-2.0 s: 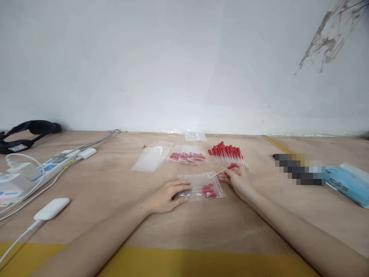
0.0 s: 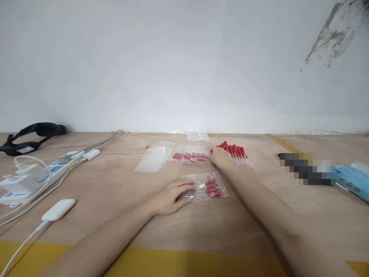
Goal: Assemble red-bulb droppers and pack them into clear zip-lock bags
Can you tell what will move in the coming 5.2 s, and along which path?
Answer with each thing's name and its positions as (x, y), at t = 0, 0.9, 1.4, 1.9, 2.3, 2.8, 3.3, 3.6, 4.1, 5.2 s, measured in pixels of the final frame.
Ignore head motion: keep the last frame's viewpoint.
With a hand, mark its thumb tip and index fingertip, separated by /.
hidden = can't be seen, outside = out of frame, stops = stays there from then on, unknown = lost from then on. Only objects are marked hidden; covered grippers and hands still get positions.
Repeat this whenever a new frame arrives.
clear zip-lock bag of droppers: (204, 187) (203, 186) (203, 186) (204, 186) (204, 186) (216, 146) (201, 154) stops
clear zip-lock bag: hidden hidden hidden hidden hidden (156, 157) (154, 158) (160, 154) (203, 190) (202, 191)
red-bulb dropper: hidden (228, 168) (220, 174) (206, 182) hidden hidden hidden hidden hidden hidden
left hand: (191, 200)/(198, 188) (190, 199)/(197, 185) (190, 199)/(197, 185) (190, 199)/(198, 185) (191, 200)/(199, 186) (163, 165)/(158, 156) (156, 166)/(154, 164) (153, 158)/(154, 151) (187, 206)/(196, 189) (188, 206)/(197, 186)
right hand: (209, 154)/(211, 155) (225, 166)/(234, 162) (223, 171)/(227, 170) (216, 177)/(212, 177) (211, 179)/(216, 182) (226, 144)/(225, 141) (211, 158)/(214, 161) (225, 151)/(227, 154) (218, 151)/(219, 149) (227, 170)/(230, 168)

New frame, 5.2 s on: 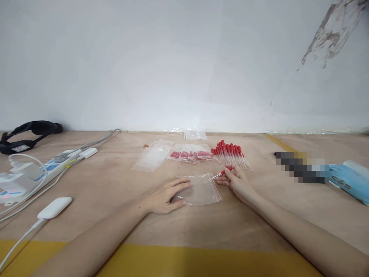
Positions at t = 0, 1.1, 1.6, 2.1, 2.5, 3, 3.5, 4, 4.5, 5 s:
red-bulb dropper: (221, 174) (208, 188) (205, 194) stops
red-bulb dropper: hidden hidden hidden (223, 147) (231, 144) (223, 173) (208, 186) (203, 190) stops
left hand: (185, 203)/(194, 185) (186, 203)/(194, 189) (186, 203)/(195, 192) (185, 203)/(195, 192) (185, 203)/(195, 193) (185, 203)/(195, 188) (186, 203)/(194, 182) (186, 203)/(194, 188) stops
right hand: (223, 168)/(227, 166) (216, 192)/(214, 185) (220, 184)/(221, 188) (221, 141)/(224, 142) (229, 136)/(230, 139) (229, 163)/(232, 166) (216, 185)/(215, 185) (225, 163)/(224, 165) (220, 150)/(223, 150) (226, 165)/(234, 154)

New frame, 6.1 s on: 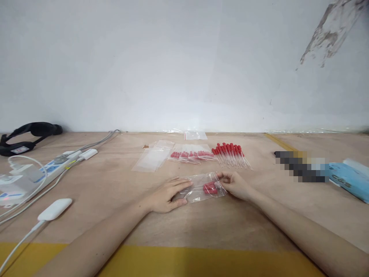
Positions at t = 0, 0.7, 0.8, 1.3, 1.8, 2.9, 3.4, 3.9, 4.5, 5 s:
red-bulb dropper: hidden hidden hidden (230, 161) (229, 171) (222, 176) (208, 184) (205, 189) stops
right hand: (215, 184)/(212, 182) (225, 151)/(228, 151) (224, 151)/(227, 150) (228, 154)/(233, 148) (224, 170)/(231, 162) (225, 174)/(225, 172) (216, 186)/(212, 177) (221, 174)/(221, 173) (218, 145)/(220, 145) (239, 139)/(239, 137)

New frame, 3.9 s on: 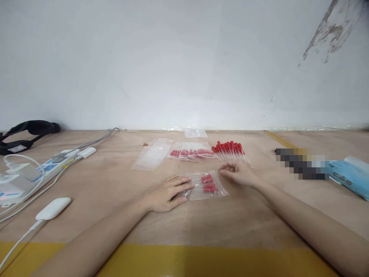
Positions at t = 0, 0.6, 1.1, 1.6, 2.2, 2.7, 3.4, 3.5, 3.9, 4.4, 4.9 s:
clear zip-lock bag: (205, 185) (205, 186) (206, 186) (205, 186) (204, 186) (202, 186) (205, 185) (207, 186) (208, 143) (200, 150) (200, 149)
clear zip-lock bag: hidden hidden hidden hidden hidden hidden hidden hidden (156, 154) (156, 154) (189, 169)
red-bulb dropper: hidden hidden (235, 148) (229, 174) (219, 180) (205, 185) hidden hidden hidden hidden hidden
right hand: (221, 172)/(221, 171) (218, 143)/(220, 143) (239, 136)/(240, 134) (234, 164)/(235, 165) (222, 183)/(223, 180) (216, 181)/(215, 179) (209, 179)/(209, 181) (213, 177)/(212, 179) (221, 138)/(218, 137) (214, 150)/(218, 155) (228, 144)/(228, 142)

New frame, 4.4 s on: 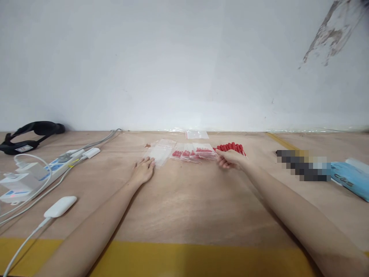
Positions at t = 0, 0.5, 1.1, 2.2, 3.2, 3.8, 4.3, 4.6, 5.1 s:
clear zip-lock bag: (158, 155) (192, 169) (203, 190) (204, 188) (202, 190) (206, 189) stops
red-bulb dropper: hidden hidden (237, 145) (220, 178) (208, 188) (209, 196) stops
left hand: (154, 162)/(154, 159) (177, 177)/(186, 171) (189, 203)/(197, 192) (191, 203)/(198, 182) (191, 203)/(197, 186) (191, 201)/(200, 192) stops
right hand: (216, 150)/(219, 156) (229, 145)/(230, 143) (235, 140)/(237, 137) (227, 177)/(228, 173) (216, 190)/(213, 189) (229, 157)/(231, 159) (226, 150)/(227, 152) (231, 147)/(233, 148) (224, 149)/(227, 151)

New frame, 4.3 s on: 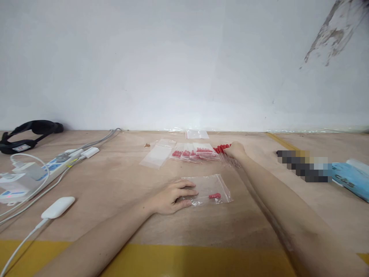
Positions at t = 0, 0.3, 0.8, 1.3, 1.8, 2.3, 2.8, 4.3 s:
red-bulb dropper: hidden hidden hidden (238, 159) (232, 175) (223, 186) (208, 192) (208, 192)
left hand: (191, 204)/(200, 194) (192, 204)/(200, 194) (192, 204)/(200, 194) (191, 204)/(200, 194) (192, 203)/(200, 188) (192, 203)/(199, 184) (192, 203)/(198, 188) (192, 203)/(199, 184)
right hand: (226, 151)/(227, 152) (231, 147)/(234, 149) (224, 150)/(228, 151) (233, 153)/(238, 154) (232, 169)/(234, 170) (226, 189)/(223, 185) (222, 187)/(218, 187) (228, 174)/(228, 172)

